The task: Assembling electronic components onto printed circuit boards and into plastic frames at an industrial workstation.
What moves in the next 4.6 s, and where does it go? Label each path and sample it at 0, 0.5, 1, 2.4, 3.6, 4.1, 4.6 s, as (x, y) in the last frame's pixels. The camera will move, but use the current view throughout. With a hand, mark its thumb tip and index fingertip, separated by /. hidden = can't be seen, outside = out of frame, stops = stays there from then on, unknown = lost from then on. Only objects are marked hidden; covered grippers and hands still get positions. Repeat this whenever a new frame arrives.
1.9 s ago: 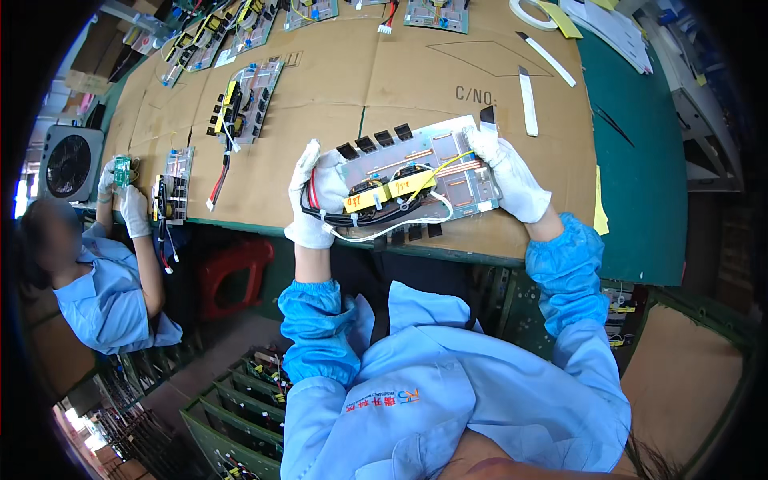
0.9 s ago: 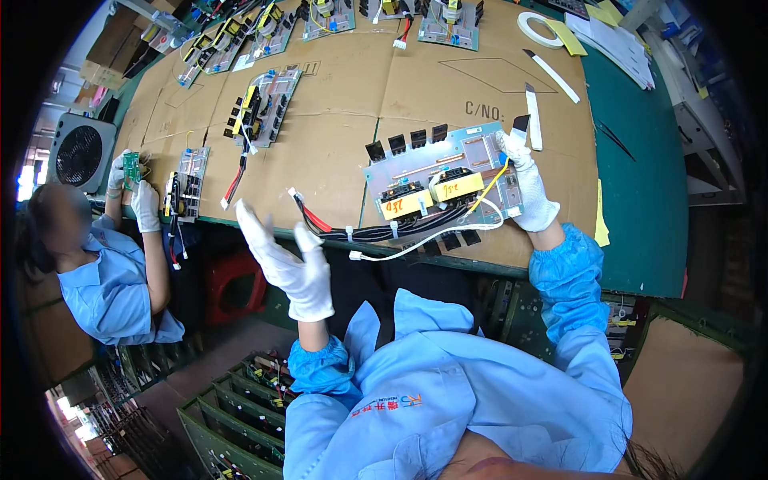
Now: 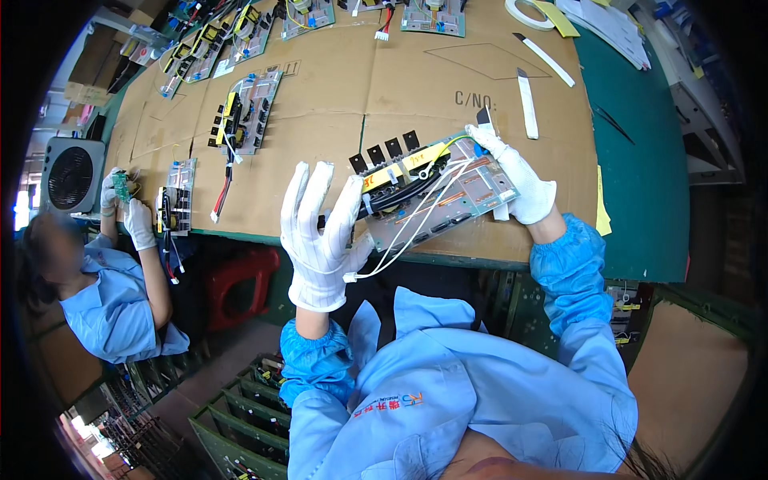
green circuit board with yellow transformers and wires: (430, 196) (407, 186) (412, 173) stops
blade with white-wrapped handle: (486, 125) (479, 133) (500, 125) (410, 147) (415, 143) (411, 143) (408, 144)
left hand: (363, 222)/(352, 179) (373, 218)/(342, 184) (357, 181)/(357, 185) (361, 189)/(365, 186) (361, 191)/(365, 186) stops
right hand: (481, 132)/(460, 138) (493, 131)/(472, 184) (475, 131)/(469, 140) (422, 153)/(411, 132) (432, 147)/(412, 128) (423, 148)/(412, 128) (425, 152)/(408, 129)

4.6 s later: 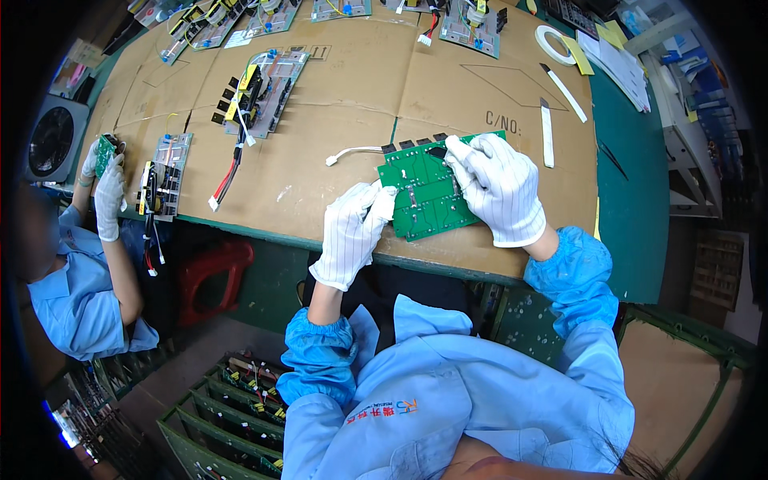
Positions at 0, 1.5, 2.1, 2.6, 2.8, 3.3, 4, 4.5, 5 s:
blade with white-wrapped handle: (448, 156) (440, 200) (438, 195) (437, 194) (436, 191) (439, 194) (420, 247) (436, 230) hidden
left hand: (385, 201)/(386, 188) (392, 225)/(388, 225) (390, 226)/(386, 221) (390, 224)/(387, 223) (391, 223)/(387, 224) (393, 223)/(387, 228) (392, 225)/(390, 226) (393, 215)/(391, 221) (388, 202)/(390, 202)
right hand: (460, 166)/(453, 141) (464, 223)/(446, 194) (455, 228)/(442, 195) (455, 228)/(442, 195) (455, 225)/(442, 193) (456, 224)/(445, 192) (441, 236)/(435, 216) (459, 221)/(439, 198) (462, 256)/(439, 245)

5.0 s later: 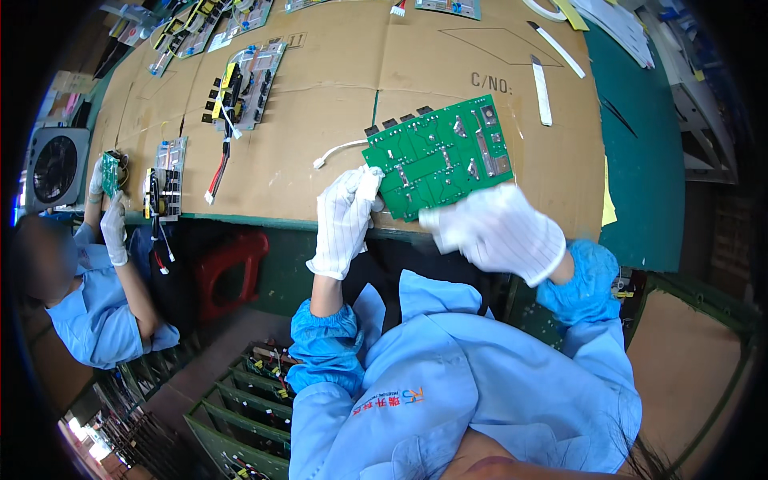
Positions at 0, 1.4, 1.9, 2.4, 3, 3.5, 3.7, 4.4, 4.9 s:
blade with white-wrapped handle: hidden (547, 162) (481, 218) (471, 217) (472, 218) (465, 245) (500, 234) (481, 227) (467, 230)
left hand: (375, 176)/(381, 175) (357, 168)/(371, 181) (360, 158)/(374, 180) (362, 160)/(374, 178) (362, 160)/(375, 177) (362, 162)/(373, 183) (361, 163)/(372, 186) stops
right hand: (455, 224)/(429, 214) (531, 175)/(516, 169) (487, 234)/(475, 230) (471, 240)/(466, 227) (471, 245)/(471, 227) (466, 258)/(462, 231) (491, 246)/(499, 213) (481, 241)/(488, 219) (469, 244)/(474, 220)

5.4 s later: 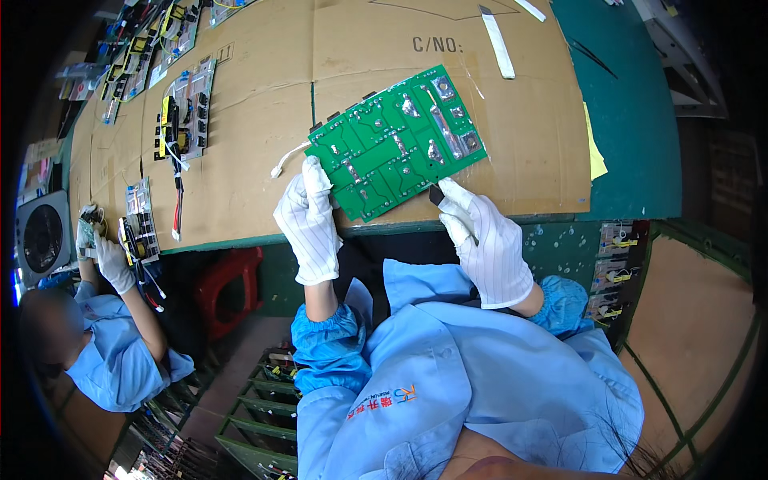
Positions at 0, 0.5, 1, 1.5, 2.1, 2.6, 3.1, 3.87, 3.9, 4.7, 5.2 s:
blade with white-wrapped handle: (445, 203) (453, 211) (440, 211) (441, 212) (448, 209) (440, 207) (464, 180) (498, 142) (497, 143) (500, 149) (502, 147)
left hand: (311, 169)/(327, 190) (310, 168)/(326, 192) (311, 167)/(328, 189) (310, 168)/(327, 189) (311, 167)/(328, 187) (310, 167)/(329, 182) (308, 170)/(328, 188) (301, 173)/(318, 192) (299, 172)/(318, 195) (308, 184)/(311, 179) (310, 177)/(321, 178)
right hand: (446, 216)/(449, 183) (457, 219)/(445, 184) (442, 222)/(435, 183) (447, 221)/(432, 183) (451, 218)/(443, 179) (444, 221)/(437, 182) (497, 247)/(493, 206) (485, 158)/(474, 152) (485, 162)/(474, 156) (482, 169)/(476, 166) (485, 166)/(478, 164)

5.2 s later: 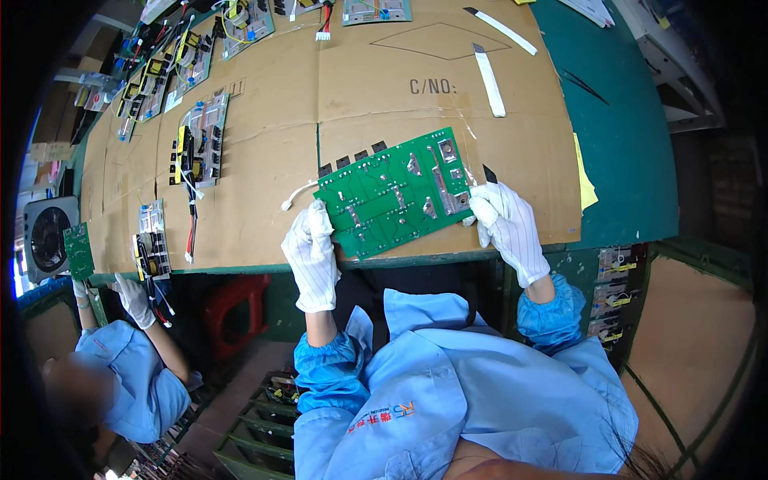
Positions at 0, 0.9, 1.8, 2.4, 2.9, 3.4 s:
green circuit board with yellow transformers and wires: (394, 193) (395, 193) (396, 194) (395, 194) (408, 219) (404, 237)
blade with white-wrapped handle: (493, 184) (495, 182) (496, 181) (491, 152) (541, 178) (558, 198)
left hand: (315, 211)/(325, 212) (318, 213)/(327, 213) (319, 211)/(328, 216) (326, 211)/(333, 213) (342, 253)/(338, 244) (353, 273)/(339, 259)
right hand: (477, 202)/(471, 200) (478, 201)/(474, 202) (478, 198)/(473, 199) (477, 172)/(464, 159) (505, 192)/(489, 177) (533, 209)/(498, 187)

